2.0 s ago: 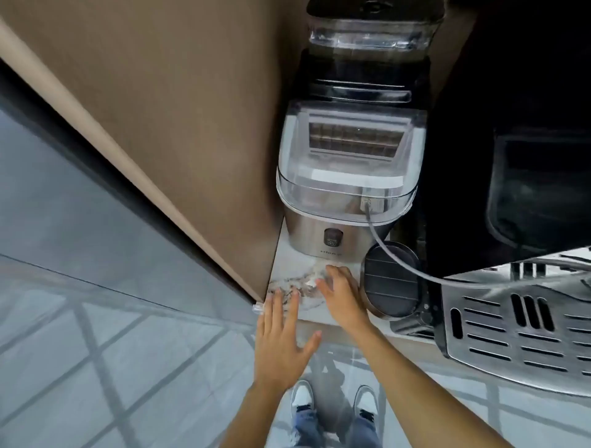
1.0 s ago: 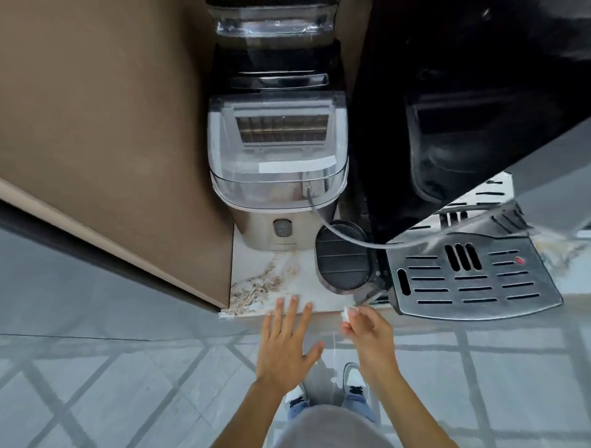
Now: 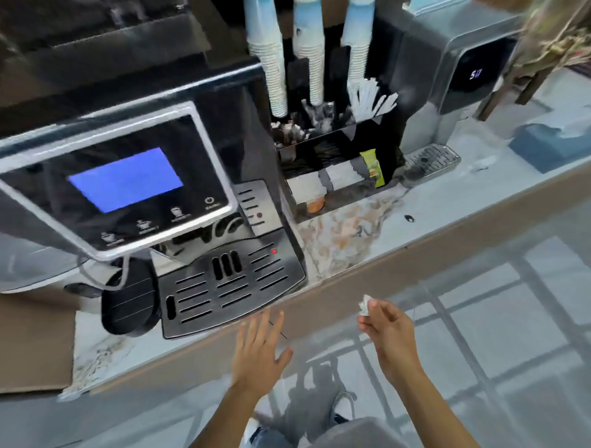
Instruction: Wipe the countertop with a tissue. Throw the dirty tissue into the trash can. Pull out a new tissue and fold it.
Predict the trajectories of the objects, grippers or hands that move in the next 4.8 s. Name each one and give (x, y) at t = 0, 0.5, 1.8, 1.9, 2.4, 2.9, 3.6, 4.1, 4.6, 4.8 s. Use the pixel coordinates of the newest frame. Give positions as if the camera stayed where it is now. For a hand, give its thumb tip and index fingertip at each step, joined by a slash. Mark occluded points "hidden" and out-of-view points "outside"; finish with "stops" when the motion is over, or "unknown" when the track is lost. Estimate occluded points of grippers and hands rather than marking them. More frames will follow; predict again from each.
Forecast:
small crumpled white tissue: (365, 305) (449, 265) (527, 104) (520, 88) (482, 58) hidden hidden hidden hidden hidden
flat white tissue sheet: (568, 120) (568, 120) (568, 120) (568, 120) (568, 120) (568, 120) (561, 122) (566, 106) (538, 109) (519, 125)
left hand: (292, 349)/(279, 319) (378, 306)/(366, 277) (501, 185)/(477, 174) (505, 187)/(477, 176) (509, 185)/(478, 179) (511, 179)/(482, 173) (537, 121)/(537, 131) (532, 105)/(538, 110) (500, 123)/(505, 125) (496, 143)/(492, 146)
right hand: (369, 302)/(363, 305) (454, 264)/(445, 264) (533, 100)/(525, 105) (524, 84)/(517, 89) (484, 56)/(482, 62) (509, 60)/(502, 57) (585, 108)/(582, 108) (583, 93)/(584, 89) (550, 90)/(549, 87) (524, 106)/(525, 103)

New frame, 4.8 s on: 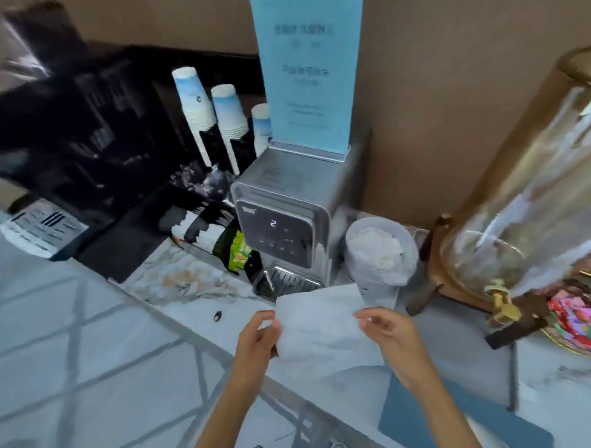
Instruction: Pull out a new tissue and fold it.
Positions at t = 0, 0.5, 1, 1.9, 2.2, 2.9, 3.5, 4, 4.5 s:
flat white tissue sheet: (323, 332) (199, 342) (196, 341) (204, 330) (202, 330) (195, 326) (189, 336) (190, 336) (195, 344)
left hand: (280, 322)/(281, 322) (179, 356)/(174, 347) (172, 362)/(173, 366) (184, 347)/(187, 350) (182, 347)/(186, 349) (199, 328)/(211, 319) (198, 346)/(206, 329) (200, 358)/(201, 341) (196, 372)/(207, 353)
right hand: (357, 322)/(354, 319) (235, 323)/(232, 314) (230, 309)/(230, 310) (226, 318)/(221, 306) (215, 327)/(214, 306) (213, 339)/(207, 319) (200, 354)/(201, 342) (195, 365)/(191, 355) (191, 376)/(184, 360)

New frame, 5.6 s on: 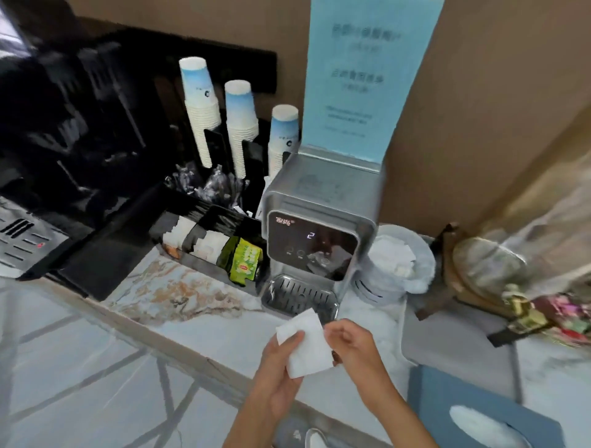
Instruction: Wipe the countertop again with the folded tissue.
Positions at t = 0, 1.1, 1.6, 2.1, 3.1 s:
flat white tissue sheet: (307, 344) (408, 330) (402, 318) (412, 293) (396, 248)
left hand: (310, 338)/(311, 326) (410, 321)/(410, 315) (402, 310)/(405, 306) (402, 284)/(405, 293) (374, 284)/(383, 294)
right hand: (326, 335)/(321, 339) (420, 309)/(422, 316) (412, 303)/(417, 315) (428, 289)/(429, 298) (416, 239)/(422, 247)

